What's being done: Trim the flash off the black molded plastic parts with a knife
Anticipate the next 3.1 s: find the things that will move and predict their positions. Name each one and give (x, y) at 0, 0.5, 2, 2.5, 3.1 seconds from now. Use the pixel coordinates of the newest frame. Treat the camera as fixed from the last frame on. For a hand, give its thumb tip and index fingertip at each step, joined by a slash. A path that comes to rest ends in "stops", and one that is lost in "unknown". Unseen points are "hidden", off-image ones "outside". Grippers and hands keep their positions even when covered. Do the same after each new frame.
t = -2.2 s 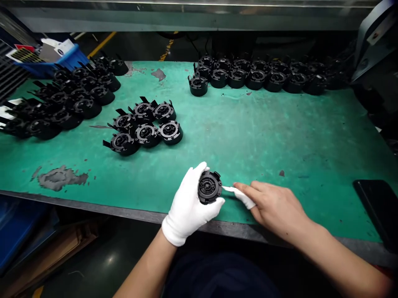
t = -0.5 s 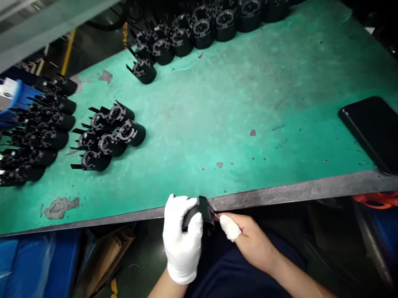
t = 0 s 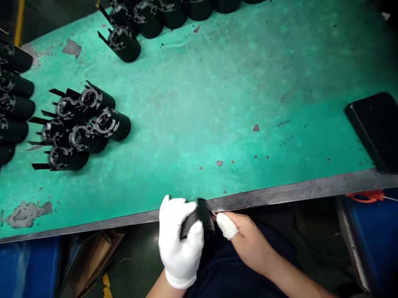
black round molded plastic part: (199, 220) (210, 238) (194, 228) (195, 229) (199, 230)
small metal trimming knife: (213, 214) (227, 219) (214, 219) stops
left hand: (195, 220)/(194, 208) outside/(177, 237) (208, 225)/(183, 210) (208, 226)/(183, 211) (211, 229)/(196, 217)
right hand: (221, 219)/(217, 232) (213, 245)/(197, 235) (224, 228)/(210, 225) (223, 223)/(216, 235) (223, 225)/(211, 225)

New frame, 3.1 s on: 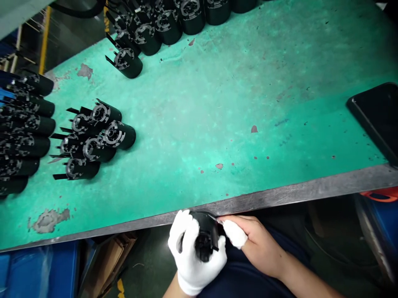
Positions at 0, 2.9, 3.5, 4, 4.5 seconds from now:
black round molded plastic part: (204, 234) (100, 165) stops
black round molded plastic part: (128, 63) (203, 167) (211, 176) (190, 161) (206, 164)
small metal trimming knife: (218, 221) (219, 180) (228, 195) (223, 169) (207, 179)
left hand: (215, 232)/(197, 220) (197, 199)/(173, 168) (216, 208)/(181, 177) (168, 211)/(151, 174) (197, 191)/(162, 161)
right hand: (225, 228)/(214, 228) (227, 205)/(209, 177) (246, 201)/(225, 187) (249, 179)/(227, 169) (224, 187)/(207, 176)

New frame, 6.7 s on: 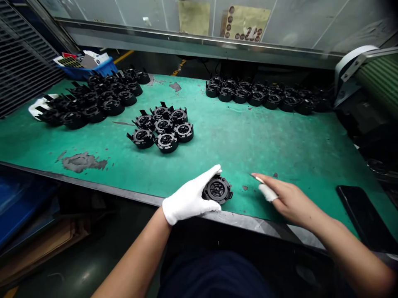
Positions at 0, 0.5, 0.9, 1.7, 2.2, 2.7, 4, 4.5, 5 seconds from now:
small metal trimming knife: (259, 180) (234, 191) (233, 191) (234, 192) (234, 192) (235, 193) (249, 189) (232, 194) (233, 194)
left hand: (223, 212)/(220, 166) (237, 202)/(219, 170) (239, 200)/(220, 171) (241, 202)/(222, 172) (240, 202)/(221, 171) (242, 203)/(223, 173) (234, 214)/(231, 174) (238, 201)/(219, 171) (237, 200)/(220, 171)
right hand: (267, 191)/(253, 178) (249, 196)/(236, 189) (255, 200)/(238, 189) (255, 203)/(240, 191) (259, 205)/(241, 191) (257, 204)/(240, 191) (267, 202)/(251, 192) (249, 199)/(234, 191) (251, 200)/(239, 193)

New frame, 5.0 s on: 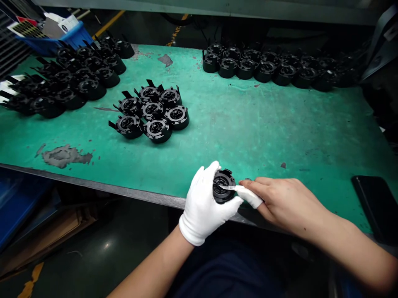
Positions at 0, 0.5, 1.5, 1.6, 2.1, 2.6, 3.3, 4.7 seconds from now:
small metal trimming knife: (234, 188) (241, 189) (239, 191) (239, 192) (240, 193) (241, 182) (243, 194) (248, 196)
left hand: (238, 196)/(219, 164) (241, 203)/(221, 167) (242, 204)/(223, 168) (241, 204)/(223, 168) (242, 204)/(224, 169) (243, 204)/(224, 169) (242, 204)/(224, 170) (246, 207)/(224, 172)
right hand: (255, 195)/(241, 187) (257, 202)/(240, 195) (260, 207)/(241, 194) (262, 208)/(243, 198) (269, 204)/(246, 193) (258, 186)/(245, 179) (264, 211)/(245, 198) (269, 214)/(249, 197)

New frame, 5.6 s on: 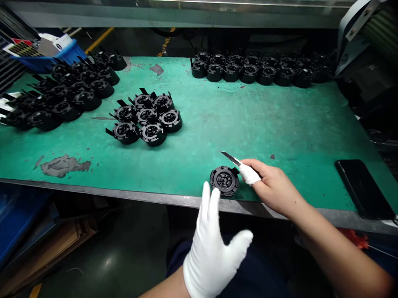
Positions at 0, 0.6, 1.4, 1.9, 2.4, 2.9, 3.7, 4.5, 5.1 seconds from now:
small metal trimming knife: (235, 161) (243, 185) (246, 184) (240, 183) (244, 178) (246, 186) (240, 179) (243, 196) (241, 194)
left hand: (242, 229)/(215, 190) (241, 196)/(220, 165) (245, 195)/(225, 173) (244, 192)/(229, 174) (245, 193)/(226, 174) (247, 192)/(227, 175) (230, 195)/(228, 161) (244, 198)/(223, 166) (246, 201)/(223, 167)
right hand: (249, 176)/(237, 169) (263, 196)/(245, 187) (259, 198)/(243, 186) (256, 192)/(245, 180) (259, 188)/(247, 178) (264, 198)/(253, 186) (264, 184)/(244, 175) (263, 209)/(241, 197) (264, 209)/(243, 194)

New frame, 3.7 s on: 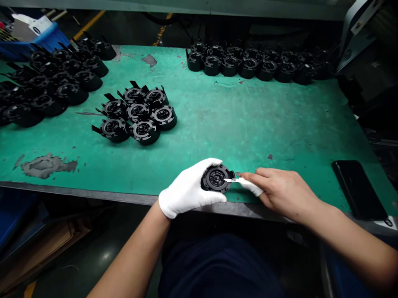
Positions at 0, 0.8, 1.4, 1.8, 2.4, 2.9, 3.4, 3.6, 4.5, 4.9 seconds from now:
black round molded plastic part: (216, 179) (221, 186) (222, 187) (225, 188) (217, 181) stops
small metal trimming knife: (236, 180) (239, 199) (237, 196) (239, 201) (235, 186) (236, 178) (235, 176) (233, 179) (242, 182) (237, 191)
left hand: (225, 200)/(223, 164) (240, 202)/(218, 169) (242, 205)/(219, 169) (234, 204)/(223, 163) (225, 191)/(213, 159) (226, 191)/(215, 159) (230, 188)/(215, 162) (230, 188)/(215, 162) (227, 192)/(217, 161) (229, 195)/(221, 161)
right hand: (260, 186)/(240, 176) (259, 213)/(236, 200) (260, 212)/(239, 196) (258, 210)/(240, 204) (254, 189)/(236, 183) (259, 184)/(241, 174) (251, 185)/(239, 175) (250, 188)/(238, 176) (254, 190)/(243, 185) (255, 201)/(235, 192)

